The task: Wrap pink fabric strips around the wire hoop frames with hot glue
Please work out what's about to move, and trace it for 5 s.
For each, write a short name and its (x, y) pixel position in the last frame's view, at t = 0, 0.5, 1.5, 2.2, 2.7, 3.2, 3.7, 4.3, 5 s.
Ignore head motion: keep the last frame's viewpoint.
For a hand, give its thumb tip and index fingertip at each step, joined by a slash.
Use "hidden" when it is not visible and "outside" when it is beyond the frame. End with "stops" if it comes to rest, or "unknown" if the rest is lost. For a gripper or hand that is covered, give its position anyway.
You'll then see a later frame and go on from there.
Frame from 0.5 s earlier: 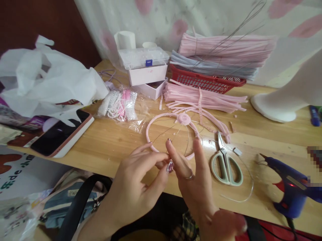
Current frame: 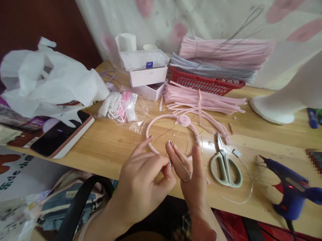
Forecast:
left hand: (164, 162)/(169, 175) (144, 151)/(152, 162) (157, 154)/(160, 166) (152, 156)/(156, 161) (135, 144)/(134, 163) (161, 159)/(172, 163) (163, 157)/(167, 160) (158, 157)/(169, 161) (165, 157)/(162, 173)

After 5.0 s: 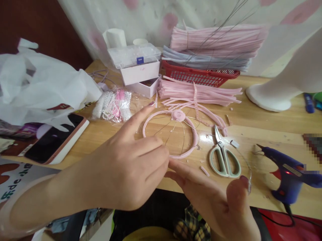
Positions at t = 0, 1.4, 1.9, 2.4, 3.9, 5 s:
pink-wrapped wire hoop frame: (170, 134) (170, 134) (170, 134) (170, 134) (179, 150) (177, 153)
left hand: (159, 154)/(158, 170) (163, 161)/(165, 168) (164, 166)/(167, 174) unknown
right hand: (261, 182)/(170, 160) (257, 176)/(178, 143) (249, 160)/(186, 140) (216, 161)/(197, 143) (217, 149)/(202, 158) (212, 168)/(200, 182)

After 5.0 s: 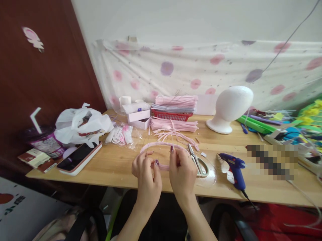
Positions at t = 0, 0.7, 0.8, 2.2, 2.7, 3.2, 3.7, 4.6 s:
pink-wrapped wire hoop frame: (162, 155) (164, 155) (164, 155) (160, 153) (159, 153) (158, 152) (150, 155) (154, 141)
long pink fabric strip: hidden hidden hidden hidden hidden hidden (174, 125) (178, 75)
left hand: (153, 162)/(158, 165) (156, 165)/(158, 167) (159, 165)/(160, 169) (156, 157)/(154, 157) (149, 161)/(151, 158) (148, 162)/(148, 155) (138, 161)/(137, 155) (150, 144)/(153, 145)
right hand: (174, 150)/(172, 162) (177, 151)/(177, 164) (177, 152)/(177, 165) (179, 155)/(176, 158) unknown

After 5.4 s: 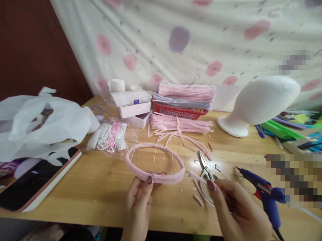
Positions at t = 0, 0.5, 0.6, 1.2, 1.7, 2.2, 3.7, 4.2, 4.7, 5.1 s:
long pink fabric strip: (201, 186) (218, 198) (218, 201) (208, 197) (220, 213) outside outside hidden hidden hidden
left hand: (150, 177)/(152, 174) (147, 178)/(147, 173) (145, 177)/(148, 173) (146, 177)/(147, 175) (140, 176)/(137, 184) (209, 236)/(218, 224) outside outside outside outside
right hand: (208, 184)/(208, 191) (241, 191)/(235, 198) (234, 186)/(230, 192) (211, 175)/(214, 165) (217, 188)/(218, 173) (218, 227)/(250, 203) outside unknown

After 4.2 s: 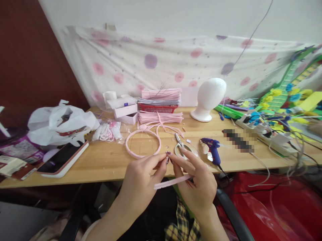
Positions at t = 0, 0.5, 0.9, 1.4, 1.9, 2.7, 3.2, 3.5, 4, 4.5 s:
long pink fabric strip: (182, 179) (180, 183) (176, 183) (187, 191) (185, 185) (183, 187) (188, 170) (185, 172) (182, 168) (176, 163)
left hand: (165, 159)/(170, 159) (165, 161)/(165, 167) (162, 158)/(159, 170) (162, 161)/(167, 168) (163, 161)/(168, 160) (162, 160)/(166, 166) unknown
right hand: (176, 162)/(181, 148) (177, 163)/(175, 148) (175, 162)/(172, 145) (174, 165)/(188, 148) (175, 163)/(187, 147) (175, 165)/(185, 149) (189, 157)/(195, 149) (187, 151)/(191, 147) (181, 150)/(187, 145) (178, 143)/(180, 142)

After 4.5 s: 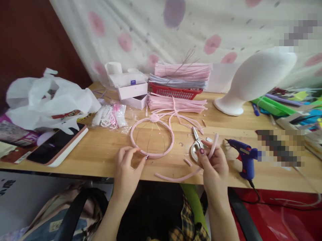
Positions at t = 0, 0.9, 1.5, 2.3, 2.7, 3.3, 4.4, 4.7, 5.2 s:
pink-wrapped wire hoop frame: (152, 137) (153, 135) (153, 138) (157, 136) (157, 136) (156, 135) (148, 133) (148, 133) (144, 134)
long pink fabric strip: (194, 173) (181, 147) (176, 145) (185, 150) (185, 152) (181, 158) (174, 135) stops
left hand: (142, 155)/(141, 151) (143, 156)/(145, 155) (143, 159)/(147, 156) (140, 144)/(141, 142) (163, 149)/(163, 148) (164, 148)/(163, 153) (149, 160)/(158, 156) (149, 158)/(157, 156) (147, 159)/(152, 162)
right hand: (202, 148)/(202, 144) (176, 145)/(172, 146) (176, 143)/(172, 145) (181, 145)/(179, 151) (178, 147)/(178, 153) (172, 152)/(170, 159) (198, 135)/(201, 130) (197, 143)/(196, 142) (199, 144)/(202, 149)

